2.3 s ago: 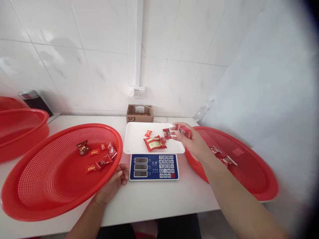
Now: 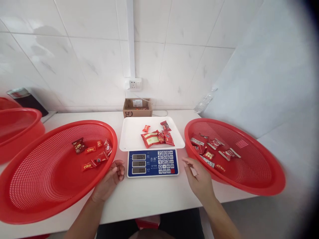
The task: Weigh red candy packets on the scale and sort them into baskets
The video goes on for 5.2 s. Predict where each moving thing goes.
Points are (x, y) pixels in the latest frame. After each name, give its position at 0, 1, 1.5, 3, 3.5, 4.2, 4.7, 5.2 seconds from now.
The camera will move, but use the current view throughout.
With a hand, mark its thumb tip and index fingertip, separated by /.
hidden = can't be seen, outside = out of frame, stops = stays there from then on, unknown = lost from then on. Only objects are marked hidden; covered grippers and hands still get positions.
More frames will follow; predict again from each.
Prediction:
red oval plastic basket: (57, 170) (57, 170) (57, 170) hidden (53, 130) (76, 138) stops
large red and cream packet: (152, 139) (152, 139) (152, 139) (152, 139) (152, 139) (152, 139) (154, 138) (74, 149)
small dark red and gold candy packet: (161, 137) (163, 133) (139, 131) (227, 153) hidden hidden hidden hidden
left hand: (117, 167)/(123, 165) (158, 135)/(159, 133) (136, 128)/(133, 129) unknown
right hand: (185, 164)/(182, 160) (185, 165)/(183, 160) (184, 165)/(182, 160) (230, 153)/(229, 152) (192, 173)/(188, 168) (185, 168)/(184, 162) stops

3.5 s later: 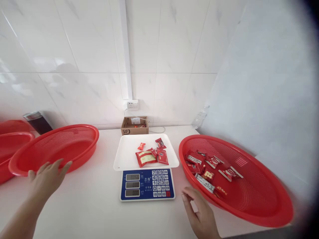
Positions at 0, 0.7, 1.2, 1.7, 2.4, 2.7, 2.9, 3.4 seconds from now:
red oval plastic basket: (56, 150) (73, 158) stops
large red and cream packet: (146, 158) (146, 158) (148, 157) (70, 169) stops
red candy packet with round logo: (162, 157) (162, 157) (162, 157) (162, 157) (138, 139) (107, 148) (72, 158) (72, 158)
tiny orange-red candy packet: (142, 146) (142, 146) (142, 146) (142, 146) (142, 146) (142, 146) (142, 146) (145, 141)
left hand: (70, 163)/(66, 161) (137, 159)/(136, 147) (144, 159)/(146, 155) (140, 153)/(138, 143) (138, 141)/(137, 141) (114, 137)/(111, 130) (148, 150)/(142, 139) (152, 146)/(149, 140)
right hand: (186, 196)/(182, 191) (182, 190)/(182, 183) stops

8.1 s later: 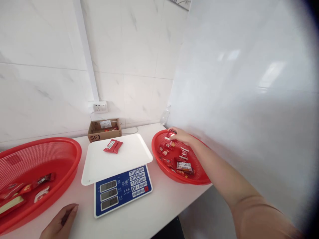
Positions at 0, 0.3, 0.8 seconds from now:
small red and gold candy packet: hidden (144, 147) (131, 160)
red and black candy packet: (171, 134) (143, 135) (122, 142)
right hand: (170, 139)/(167, 131) (141, 140)/(139, 131) (117, 150)/(118, 137)

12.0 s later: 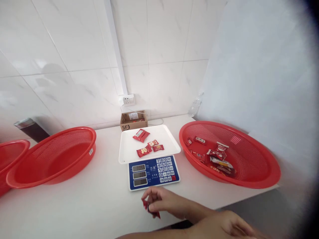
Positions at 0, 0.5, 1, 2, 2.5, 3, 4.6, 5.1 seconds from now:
red oval plastic basket: (53, 157) (58, 164) (63, 169) (63, 173) stops
large red packet with white label and gold print: (141, 135) (141, 135) (141, 135) (141, 135) (137, 138) (81, 167) stops
red and black candy packet: (152, 208) (192, 192) (190, 182) (189, 181) (188, 181) (188, 182) (149, 146) (149, 146)
right hand: (149, 213)/(144, 202) (191, 188)/(187, 181) (189, 179)/(187, 172) (189, 178)/(187, 172) (189, 180)/(186, 174) (189, 179)/(186, 172) (161, 146)/(158, 134) (208, 170)/(190, 153)

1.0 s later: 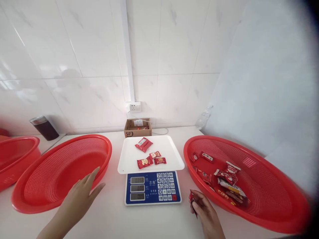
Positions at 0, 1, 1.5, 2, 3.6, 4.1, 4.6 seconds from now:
red oval plastic basket: (63, 173) (61, 179) stops
large red packet with white label and gold print: (144, 144) (144, 144) (140, 145) (81, 170) stops
red and black candy packet: (193, 203) (192, 202) (191, 202) (191, 203) (151, 156) stops
bunch of red and white candy packets: hidden hidden hidden hidden hidden (199, 169) (202, 153)
left hand: (98, 184)/(100, 171) (128, 154)/(127, 148) (140, 150)/(139, 140) (134, 157)/(133, 148) (115, 194)/(114, 190) unknown
right hand: (192, 202)/(191, 192) (193, 200)/(190, 192) (192, 203)/(189, 194) (192, 201)/(189, 192) (163, 160)/(161, 146) (215, 193)/(195, 170) (199, 152)/(198, 144)

